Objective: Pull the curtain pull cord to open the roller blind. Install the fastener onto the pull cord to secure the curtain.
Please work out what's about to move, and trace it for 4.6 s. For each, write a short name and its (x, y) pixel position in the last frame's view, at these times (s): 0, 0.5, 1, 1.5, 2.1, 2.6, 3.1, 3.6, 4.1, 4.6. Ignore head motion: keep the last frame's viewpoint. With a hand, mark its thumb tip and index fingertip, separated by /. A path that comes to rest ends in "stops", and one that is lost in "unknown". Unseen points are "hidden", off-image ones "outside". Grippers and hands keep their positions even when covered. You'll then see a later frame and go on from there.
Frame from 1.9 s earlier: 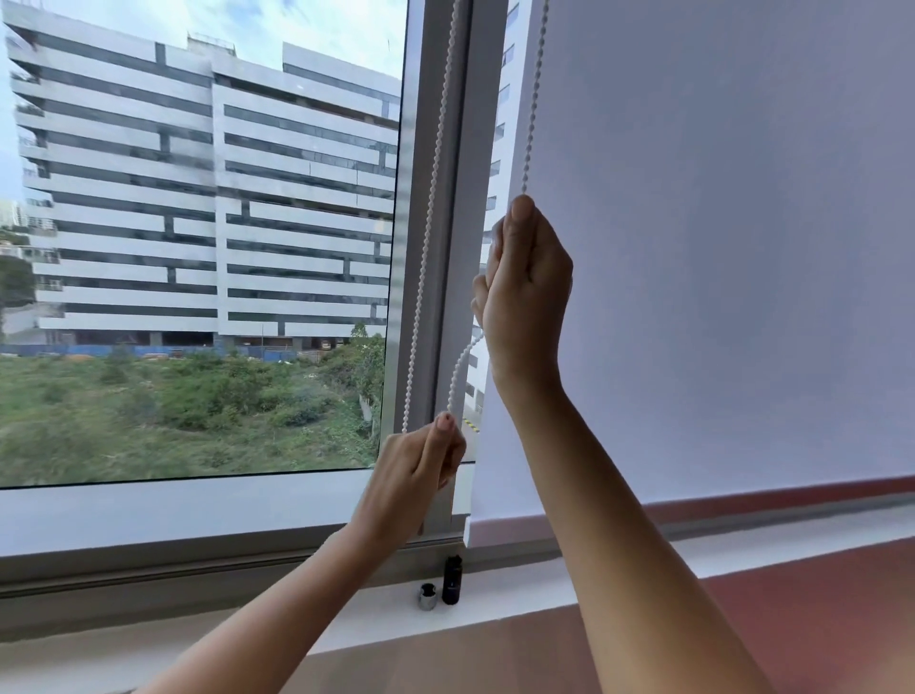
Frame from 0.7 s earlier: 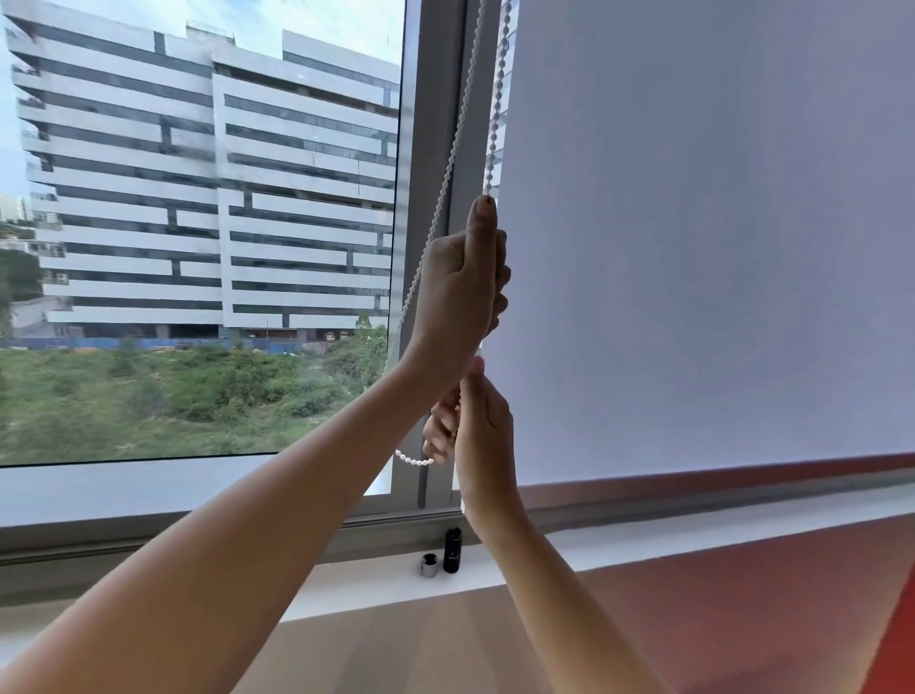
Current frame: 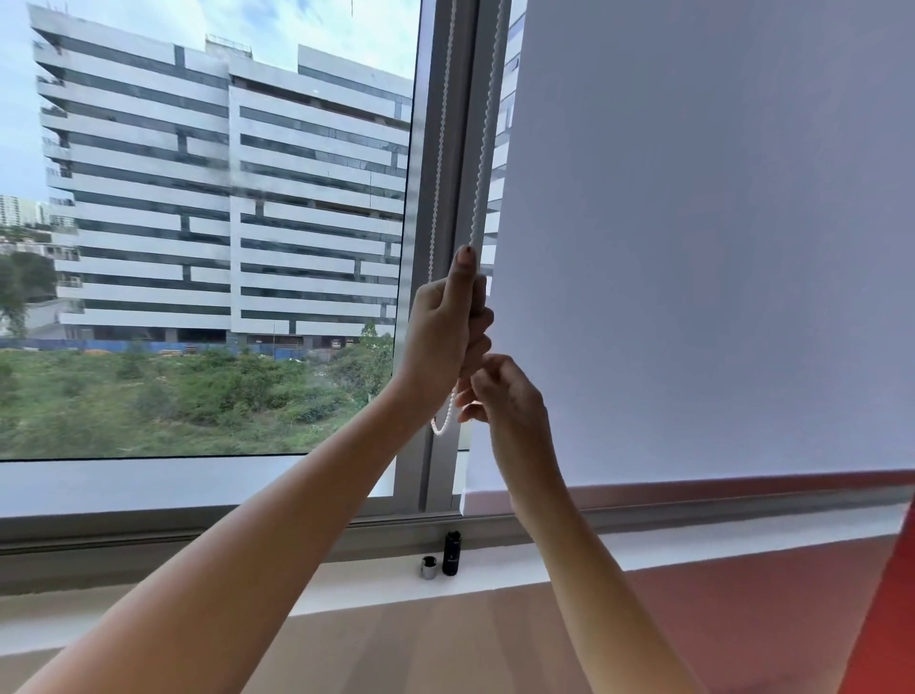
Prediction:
white beaded pull cord: (473, 229) (469, 280) (478, 332) (408, 338) (382, 342) (389, 336) (397, 333) (417, 336) (418, 342) (423, 355)
small silver fastener cap: (429, 568) (429, 568) (429, 568) hidden hidden (401, 471) (388, 453) (401, 457) (401, 462) (394, 461)
left hand: (467, 249)/(457, 308) (456, 427)/(478, 434) (458, 452)/(466, 450) (398, 459)/(399, 445) (369, 444)/(363, 427) (373, 443)/(362, 430) (373, 446)/(377, 438) (387, 459)/(401, 451) (397, 461)/(414, 461) (386, 456)/(409, 451)
right hand: (476, 370)/(458, 379) (449, 464)/(442, 489) (497, 517)/(500, 482) (443, 583)/(420, 550) (435, 588)/(415, 559) (420, 481)/(409, 455) (409, 456)/(394, 437) (415, 466)/(400, 451) (409, 461)/(401, 452) (427, 467)/(418, 449)

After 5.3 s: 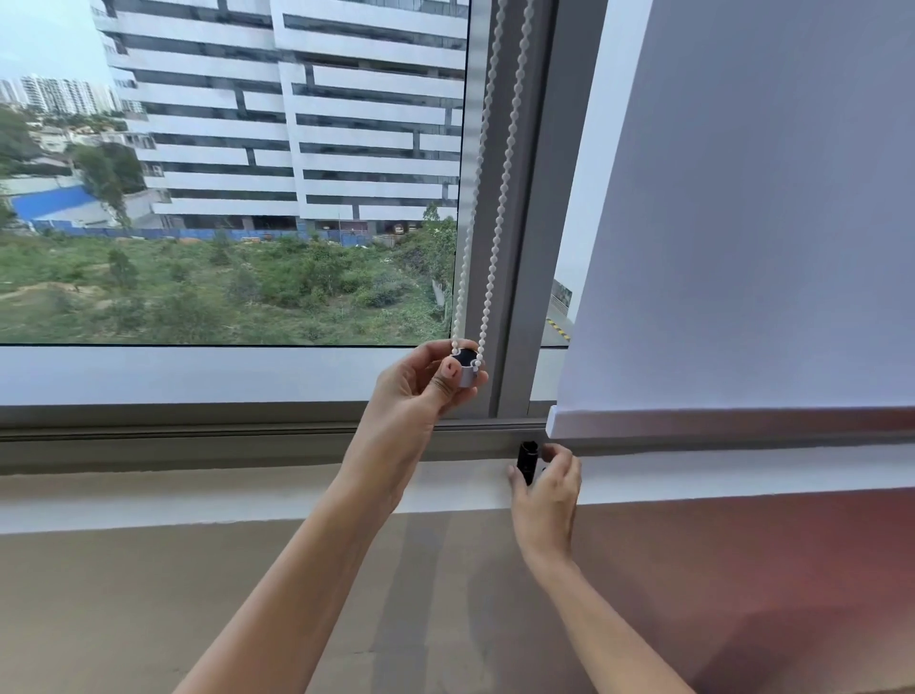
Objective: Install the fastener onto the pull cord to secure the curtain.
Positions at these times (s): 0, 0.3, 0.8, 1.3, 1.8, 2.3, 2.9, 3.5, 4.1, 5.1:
white beaded pull cord: (489, 208) (500, 199) (514, 197) (532, 195) (534, 191) (524, 193) (531, 201) (537, 206) stops
small silver fastener cap: (466, 368) (474, 368) (488, 366) (501, 377) (503, 381) (492, 391) (498, 392) (506, 395) stops
black cylindrical fastener body: (528, 462) (522, 464) (483, 430) (499, 427) (508, 431) (502, 434) (511, 435) (526, 451) (532, 446) (544, 448)
left hand: (462, 362)/(481, 354) (471, 366)/(486, 356) (483, 357)/(506, 352) (494, 369)/(525, 377) (493, 375)/(525, 374) (483, 380)/(522, 383) (489, 381)/(517, 376) (497, 391)/(523, 381) stops
right hand: (515, 468)/(540, 453) (511, 470)/(522, 452) (476, 434)/(475, 401) (500, 423)/(503, 419) (514, 424)/(509, 419) (498, 422)/(493, 421) (510, 424)/(503, 418) (507, 428)/(519, 428) (504, 422)/(537, 430) (511, 434)/(529, 405)

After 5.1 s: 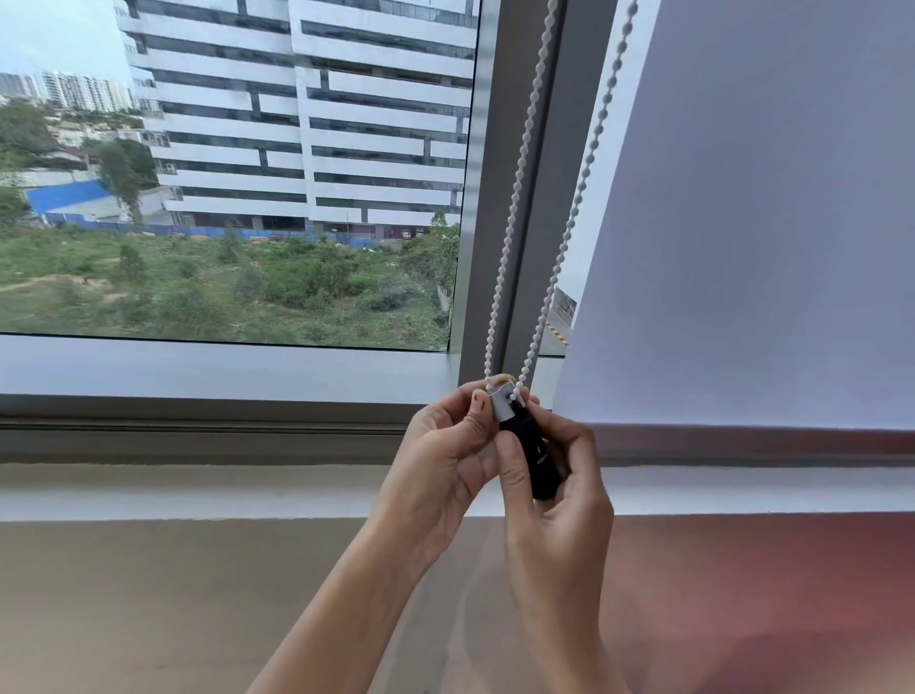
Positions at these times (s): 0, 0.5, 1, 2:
white beaded pull cord: (539, 215) (536, 218) (543, 217) (578, 212)
small silver fastener cap: (505, 402) (507, 408) (510, 407) (535, 414)
left hand: (494, 398)/(517, 387) (499, 406)/(522, 394) (510, 399)/(522, 396) (532, 412)/(543, 402)
right hand: (504, 440)/(522, 412) (502, 445)/(535, 429) (490, 441)/(528, 434) (513, 451)/(538, 452)

